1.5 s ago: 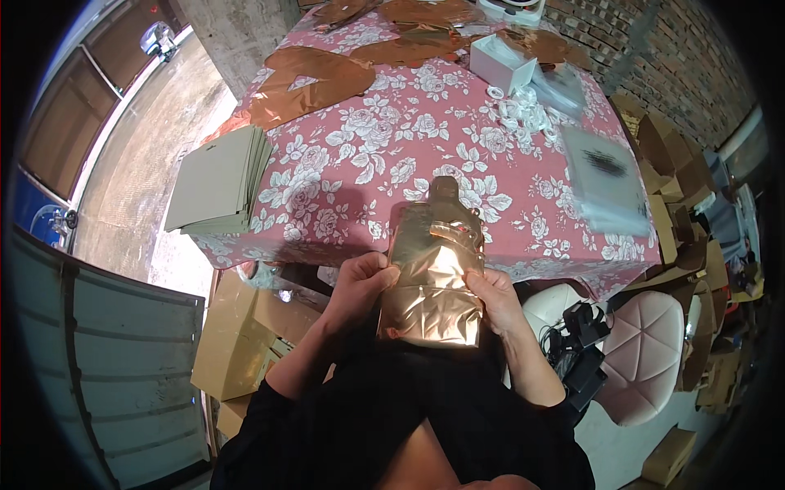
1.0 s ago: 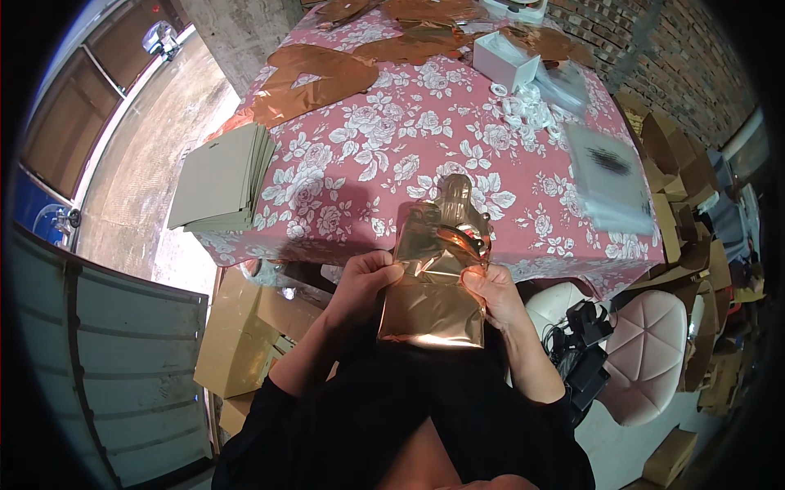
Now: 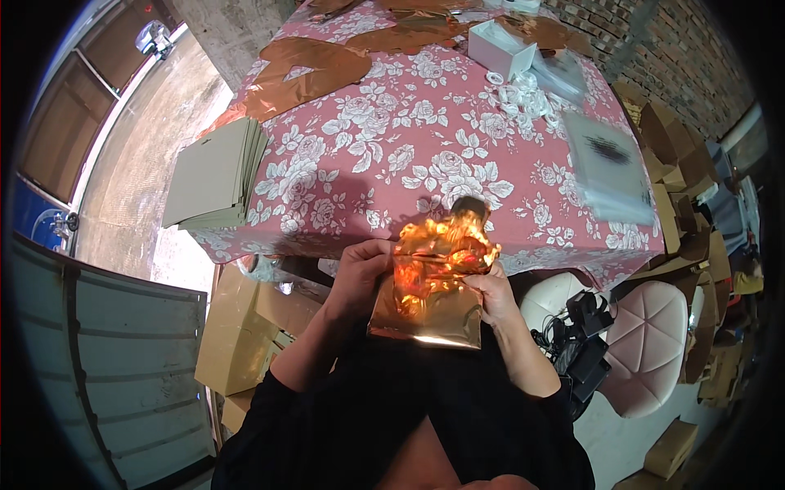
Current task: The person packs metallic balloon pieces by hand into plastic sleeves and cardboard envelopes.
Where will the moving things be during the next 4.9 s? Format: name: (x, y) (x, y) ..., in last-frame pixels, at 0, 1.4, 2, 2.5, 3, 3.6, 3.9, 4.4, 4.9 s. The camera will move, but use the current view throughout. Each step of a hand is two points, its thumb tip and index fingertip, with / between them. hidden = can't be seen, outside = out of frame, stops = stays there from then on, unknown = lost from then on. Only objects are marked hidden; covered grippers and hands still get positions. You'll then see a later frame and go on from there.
folded copper foil balloon: (432, 279) (428, 298) (440, 297) (446, 262) (446, 237) (442, 188) (446, 182) (449, 171) (442, 190)
left hand: (393, 257)/(402, 257) (409, 254)/(408, 267) (414, 247)/(419, 258) (425, 243)/(438, 238) (426, 222)/(437, 219) (422, 178)/(430, 175) (431, 177)/(437, 171) (433, 165)/(443, 162) (413, 151)/(424, 163)
right hand: (466, 278)/(454, 260) (480, 280)/(464, 281) (475, 267)/(467, 283) (481, 237)/(471, 249) (483, 217)/(474, 218) (466, 244)/(464, 224) (466, 204)/(473, 187) (456, 213)/(452, 179) (456, 213)/(449, 192)

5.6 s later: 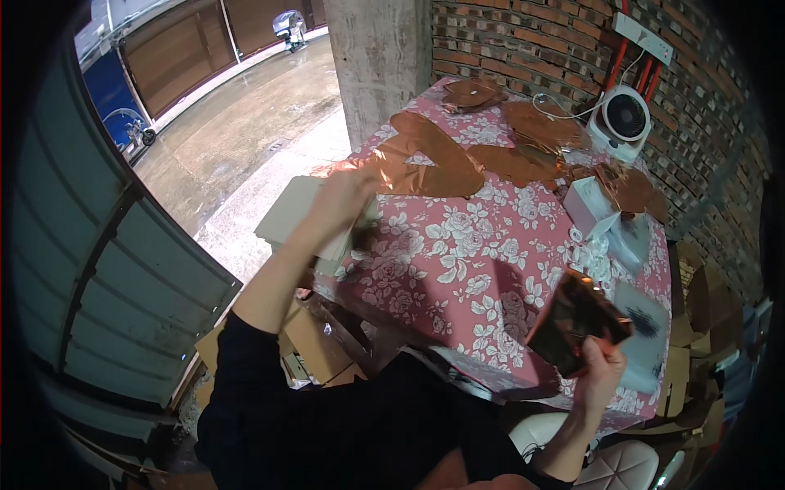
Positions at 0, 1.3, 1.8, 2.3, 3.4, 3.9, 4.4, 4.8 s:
folded copper foil balloon: (578, 322) (586, 344) (578, 352) (570, 357) (592, 346) (595, 333) (591, 339) (547, 324)
beige cardboard backing card: (302, 216) (315, 202) (490, 285) (501, 300) (506, 294) stops
small white ribbon coil: hidden hidden hidden hidden (527, 279) (484, 312) (502, 315) hidden
left hand: (373, 189)/(377, 187) (313, 156)/(312, 154) (514, 240)/(508, 235) (494, 319)/(518, 279) (521, 284)/(511, 280) (482, 311)/(471, 308) (496, 301)/(498, 295) (482, 255)/(491, 242)
right hand: (588, 341)/(589, 334) (594, 355)/(595, 352) (590, 358)/(585, 354) (581, 362)/(579, 361) (606, 349)/(602, 345) (609, 334)/(607, 328) (607, 339)/(603, 332) (569, 314)/(564, 309)

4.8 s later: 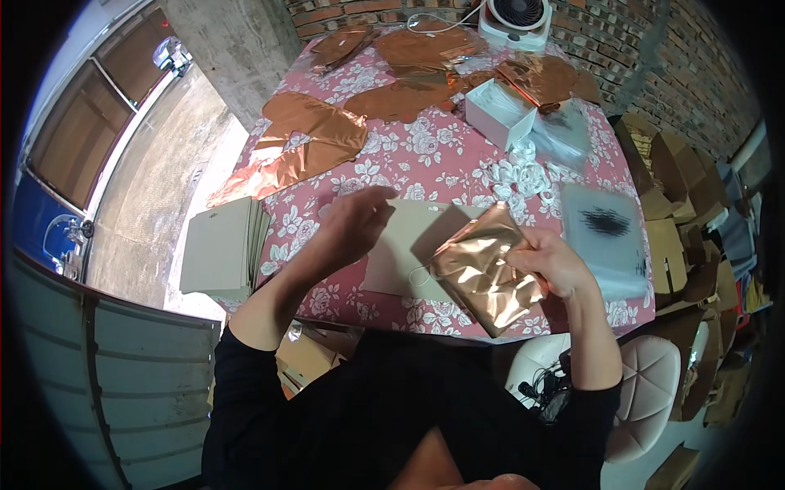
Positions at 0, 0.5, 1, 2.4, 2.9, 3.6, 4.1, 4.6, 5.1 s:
folded copper foil balloon: (488, 268) (432, 262) (435, 255) (423, 256) (429, 256) (437, 259) (456, 309) (460, 311) (467, 314)
beige cardboard backing card: (424, 250) (424, 250) (424, 250) (424, 250) (424, 250) (438, 254) (459, 306) (462, 309) (475, 311)
left hand: (387, 218)/(393, 200) (427, 301)/(427, 218) (435, 293)/(432, 218) (405, 219)/(403, 178) (424, 287)/(428, 222) (422, 294)/(429, 224) (448, 346)/(454, 276) (446, 347)/(453, 280) (445, 308)/(454, 257)
right hand: (510, 251)/(504, 246) (425, 244)/(420, 238) (457, 212)/(467, 194) (437, 288)/(455, 227) (459, 256)/(470, 215) (487, 345)/(466, 359) (489, 333)/(471, 331) (459, 337)/(447, 332) (466, 339)/(455, 337)

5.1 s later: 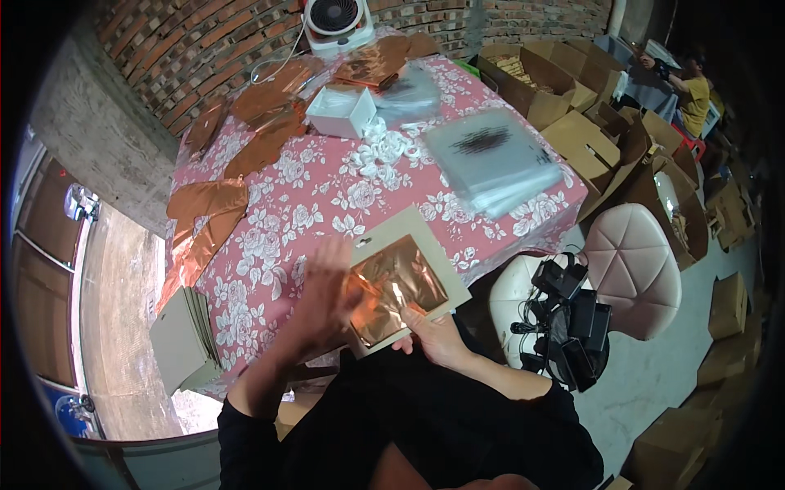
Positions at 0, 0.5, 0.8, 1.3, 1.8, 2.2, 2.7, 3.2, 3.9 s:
folded copper foil balloon: (394, 289) (565, 242) (568, 246) (570, 236) (519, 228) (471, 244) (448, 269) (435, 267) (407, 295)
beige cardboard backing card: (395, 282) (565, 231) (566, 237) (567, 226) (513, 217) (469, 237) (445, 262) (434, 258) (406, 289)
clear plastic sleeve with black print: (488, 157) (488, 157) (485, 154) (472, 154) (301, 259) (301, 294) (307, 288) (305, 290) (316, 276)
left hand: (362, 293)/(349, 248) (458, 170)/(457, 152) (489, 176)/(483, 147) (485, 155)/(482, 135) (301, 256)/(290, 233) (329, 309)/(296, 281) (331, 296)/(306, 282) (338, 309)/(335, 306) (349, 278)/(340, 279)
right hand: (405, 310)/(398, 315) (574, 261)/(567, 254) (579, 265)/(571, 247) (580, 257)/(568, 243) (537, 247)/(522, 240) (496, 257)/(489, 248) (473, 275)/(470, 274) (460, 274)/(455, 258) (432, 292)/(435, 295)

